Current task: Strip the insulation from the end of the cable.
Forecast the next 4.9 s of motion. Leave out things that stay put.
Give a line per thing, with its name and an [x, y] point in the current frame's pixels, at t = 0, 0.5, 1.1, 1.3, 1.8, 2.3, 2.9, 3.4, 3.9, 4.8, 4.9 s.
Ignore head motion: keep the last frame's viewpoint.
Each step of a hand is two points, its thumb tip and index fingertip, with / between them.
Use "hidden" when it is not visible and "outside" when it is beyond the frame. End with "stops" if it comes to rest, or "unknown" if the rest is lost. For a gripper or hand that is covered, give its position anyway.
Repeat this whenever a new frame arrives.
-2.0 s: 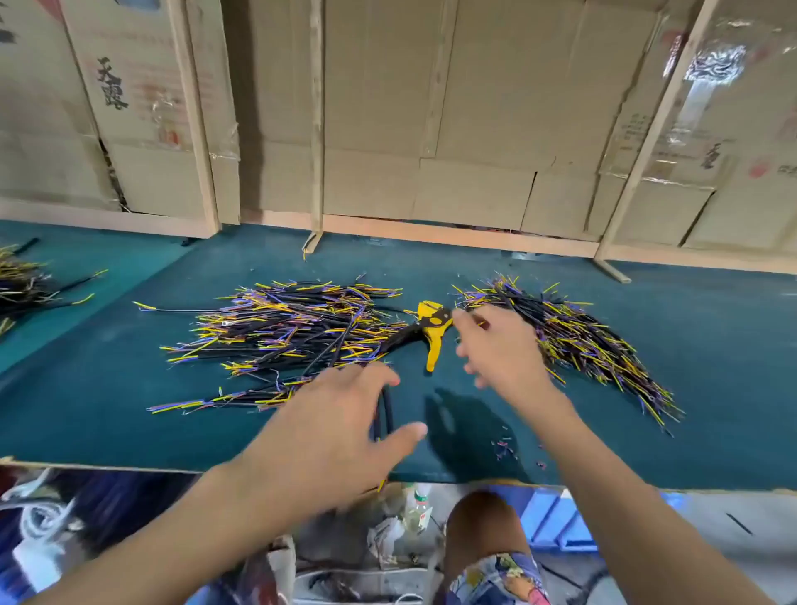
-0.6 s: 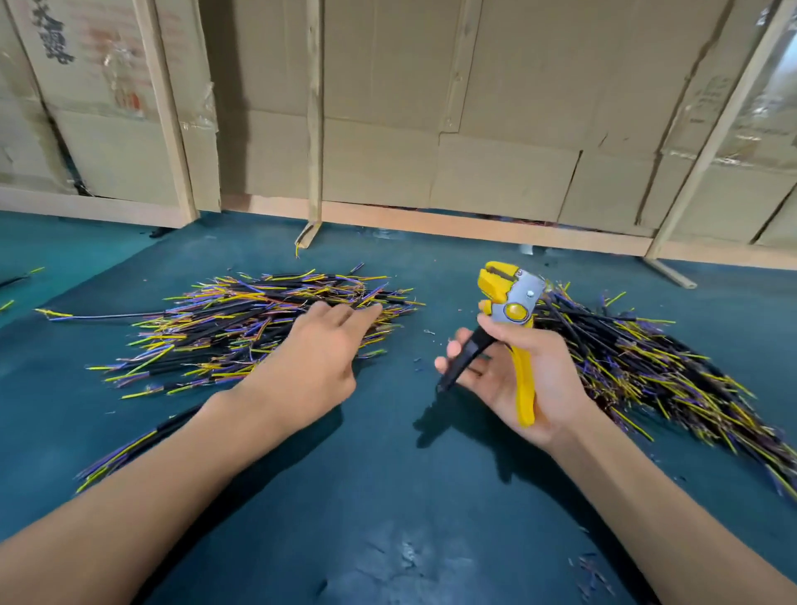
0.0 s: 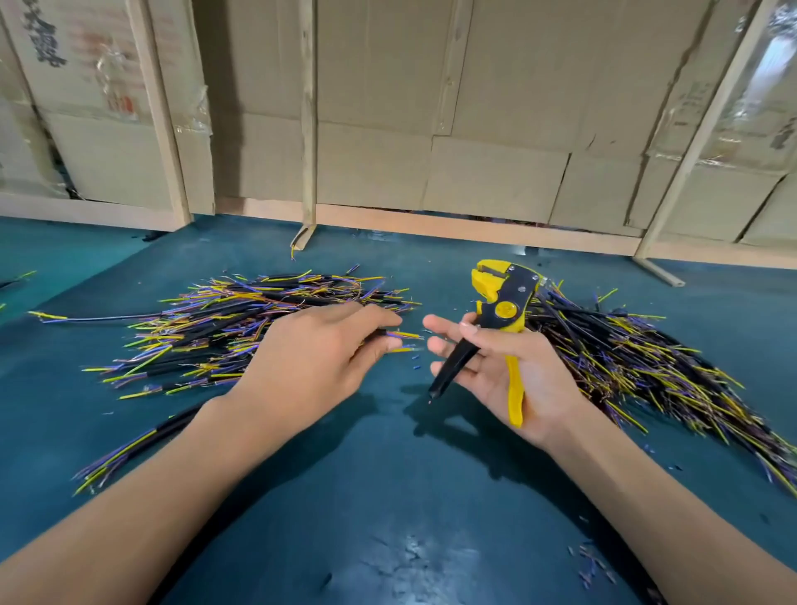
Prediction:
yellow and black wire stripper: [502, 318] [484, 326] [507, 316] [503, 317] [481, 324] [498, 319] [500, 321] [499, 321] [475, 333] [463, 351] [462, 350]
short black cable with colored inner wires: [355, 334] [380, 326] [452, 353] [446, 368] [396, 394] [375, 342] [372, 340] [373, 347] [353, 325] [342, 316] [343, 314]
left hand: [394, 338]/[392, 319] [388, 329]/[412, 307] [390, 372]/[452, 370] [395, 310]/[406, 291] [407, 325]/[421, 295] [408, 337]/[412, 296] [411, 323]/[388, 272] [414, 331]/[388, 274] [392, 306]/[361, 254] [385, 290]/[350, 240] [385, 289]/[351, 241]
right hand: [458, 333]/[462, 323] [438, 346]/[442, 335] [459, 334]/[466, 315] [452, 344]/[456, 320] [437, 339]/[432, 336] [437, 343]/[449, 324] [439, 338]/[451, 322] [435, 341]/[452, 324] [431, 347]/[425, 354] [418, 377]/[421, 388] [420, 382]/[425, 393]

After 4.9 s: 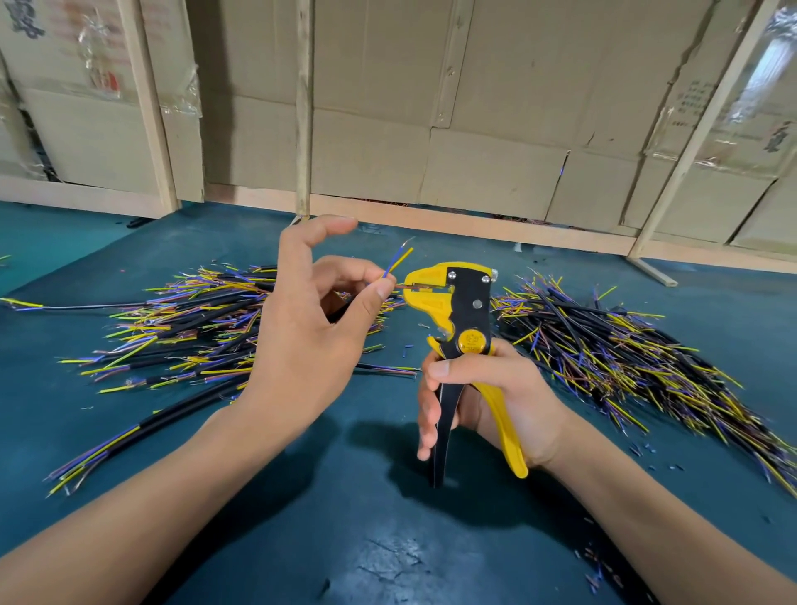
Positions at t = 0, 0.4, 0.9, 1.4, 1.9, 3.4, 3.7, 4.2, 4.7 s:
yellow and black wire stripper: [468, 344] [470, 345] [491, 334] [485, 334] [476, 341] [475, 344] [474, 345] [474, 347] [477, 337]
short black cable with colored inner wires: [344, 304] [344, 302] [350, 295] [365, 295] [357, 288] [349, 288] [354, 290] [346, 292] [389, 255]
left hand: [389, 279]/[354, 226] [387, 281]/[352, 232] [365, 285]/[385, 269] [360, 291]/[394, 275] [361, 288]/[385, 272] [364, 280]/[390, 269] [368, 281]/[395, 269] [370, 282]/[395, 266] [405, 255]/[428, 235]
right hand: [423, 377]/[429, 388] [426, 375]/[431, 388] [444, 355]/[435, 367] [435, 351]/[429, 364] [426, 365]/[423, 373] [428, 372]/[425, 384] [426, 373]/[428, 389] [426, 381]/[438, 395] [435, 332]/[434, 347]

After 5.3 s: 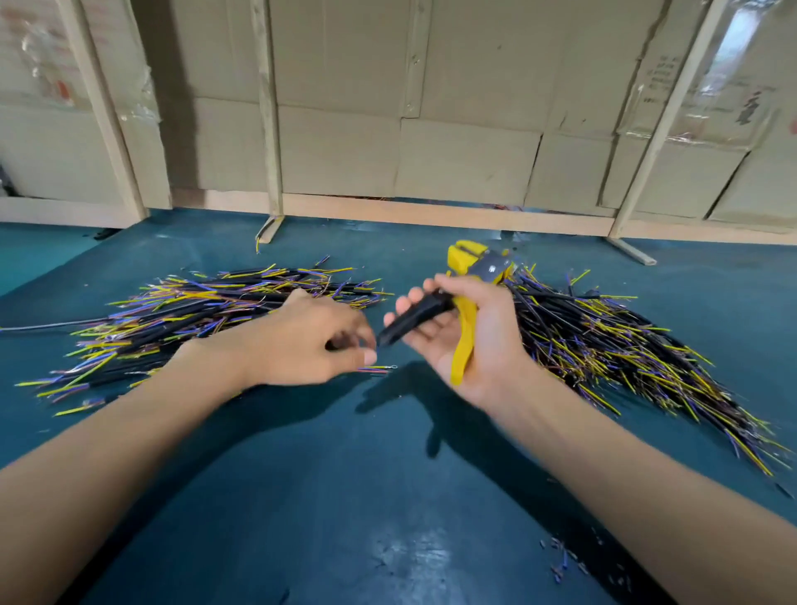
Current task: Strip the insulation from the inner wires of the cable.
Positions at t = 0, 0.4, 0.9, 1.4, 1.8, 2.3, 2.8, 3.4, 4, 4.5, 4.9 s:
yellow and black wire stripper: [466, 294] [465, 292] [460, 293] [435, 309] [425, 312] [408, 321] [422, 314] [435, 309] [440, 310] [409, 325] [408, 327]
short black cable with colored inner wires and ring terminal: [336, 367] [346, 307] [337, 324] [322, 285] [317, 302] [302, 288] [322, 261] [343, 261] [314, 248] [262, 244] [244, 244]
left hand: [373, 356]/[372, 349] [355, 310]/[364, 305] [375, 318]/[383, 306] [339, 285]/[340, 280] [318, 263]/[321, 238] [292, 253]/[292, 233] [370, 307]/[371, 272] [372, 318]/[378, 288] [361, 304]/[365, 281] [337, 277]/[338, 255] [320, 263]/[317, 244]
right hand: [430, 282]/[422, 291] [419, 314]/[425, 309] [402, 314]/[416, 299] [389, 319]/[383, 333] [373, 329]/[371, 329] [349, 357]/[358, 344] [359, 348]/[372, 334] [376, 328]/[386, 317] [376, 323]/[392, 318] [361, 342]/[358, 358] [357, 346]/[357, 359]

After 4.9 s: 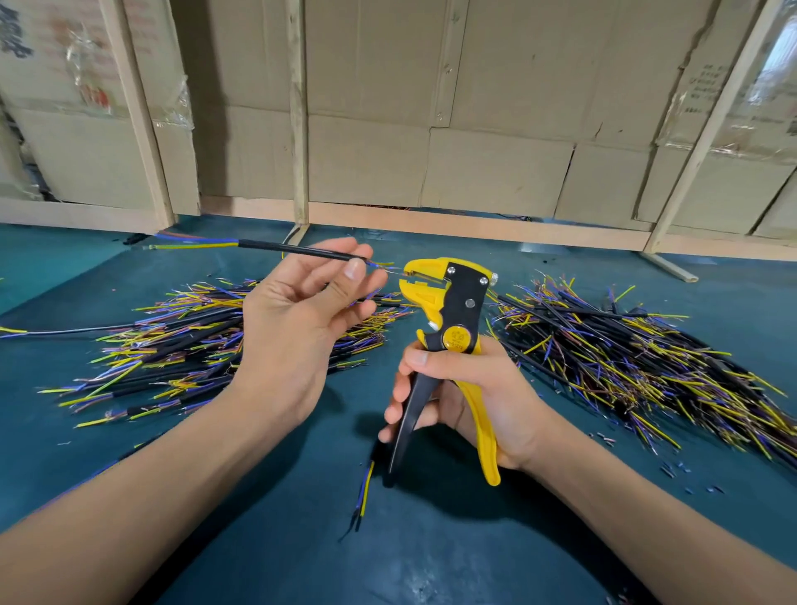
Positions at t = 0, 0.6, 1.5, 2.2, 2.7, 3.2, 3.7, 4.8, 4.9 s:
yellow and black wire stripper: [453, 343] [455, 342] [455, 344] [502, 312] [492, 317] [491, 316] [497, 315] [476, 327] [474, 330]
short black cable with colored inner wires and ring terminal: [286, 248] [308, 254] [323, 256] [339, 268] [353, 283] [349, 272] [381, 309] [386, 342] [388, 345]
left hand: [360, 271]/[357, 251] [369, 275]/[372, 251] [385, 280]/[387, 258] [386, 292]/[395, 279] [426, 317]/[425, 304] [418, 324]/[358, 304] [366, 278]/[346, 326] [414, 352]/[436, 333] [416, 359]/[434, 341]
right hand: [397, 361]/[397, 376] [400, 360]/[400, 374] [404, 358]/[405, 367] [434, 306]/[424, 315] [438, 318]/[437, 329] [440, 310]/[441, 322] [443, 310]/[445, 319] [422, 336]/[419, 351] [416, 341]/[418, 360]

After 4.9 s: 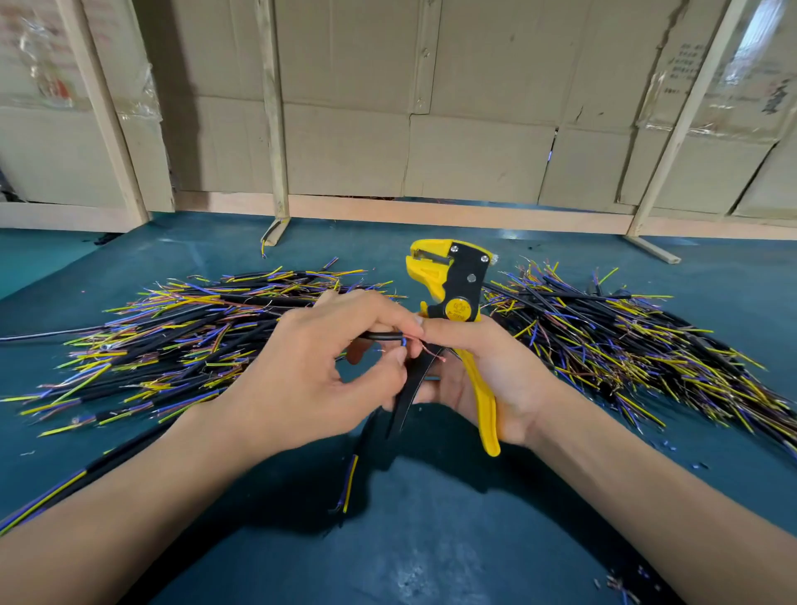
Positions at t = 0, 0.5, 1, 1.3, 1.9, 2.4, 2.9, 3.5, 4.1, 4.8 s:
yellow and black wire stripper: [455, 317] [463, 312] [479, 303] [479, 304] [458, 315] [456, 321] [441, 331] stops
short black cable with colored inner wires and ring terminal: [367, 336] [367, 324] [368, 329] [386, 311] [379, 319] [332, 284] [319, 273] [329, 277] [318, 282] [309, 283]
left hand: [396, 349]/[415, 330] [411, 320]/[416, 321] [407, 325]/[434, 290] [405, 319]/[423, 305] [407, 325]/[424, 318] [354, 284]/[379, 237] [344, 274]/[356, 213] [336, 289]/[369, 225] [354, 274]/[361, 199] [361, 272]/[355, 229]
right hand: [396, 331]/[399, 350] [401, 326]/[383, 327] [419, 307]/[411, 309] [415, 304]/[412, 310] [397, 319]/[391, 328] [397, 327]/[389, 350] [384, 349]/[380, 370] [381, 352]/[382, 372] [382, 357]/[389, 376] [387, 365]/[391, 386]

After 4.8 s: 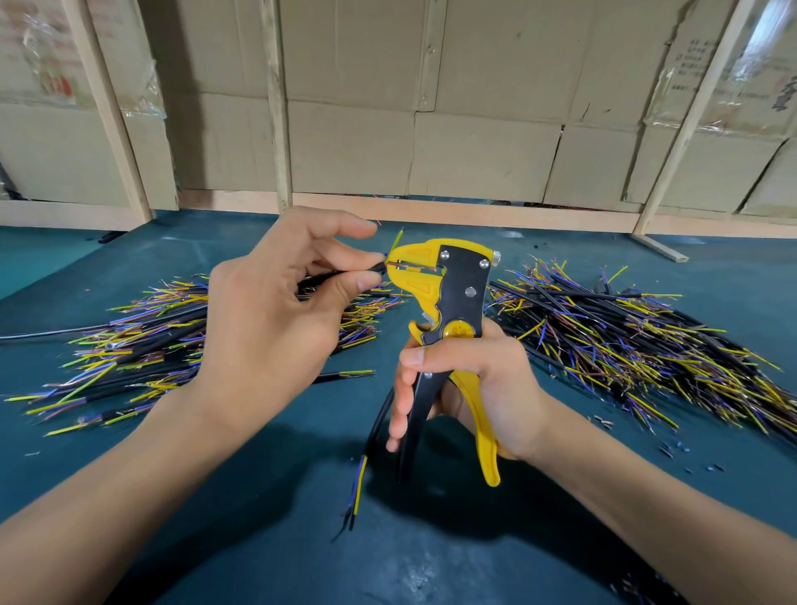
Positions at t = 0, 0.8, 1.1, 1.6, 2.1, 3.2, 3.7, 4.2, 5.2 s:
yellow and black wire stripper: [455, 336] [464, 323] [454, 328] [457, 324] [497, 296] [455, 334] stops
short black cable with colored inner wires and ring terminal: [318, 281] [318, 282] [319, 298] [330, 299] [348, 312] [334, 301] [331, 296] [337, 297] [344, 298]
left hand: [371, 269]/[365, 225] [359, 267]/[356, 245] [370, 268]/[356, 246] [366, 258]/[356, 238] [394, 283]/[386, 247] [379, 263]/[349, 231] [371, 258]/[332, 230] [375, 262]/[342, 239] [384, 271]/[360, 243]
right hand: [397, 365]/[401, 385] [413, 337]/[405, 360] [407, 344]/[406, 352] [425, 329]/[426, 342] [425, 286]/[418, 292] [400, 331]/[407, 340] [404, 329]/[407, 348] [400, 336]/[410, 351] [398, 347]/[400, 353]

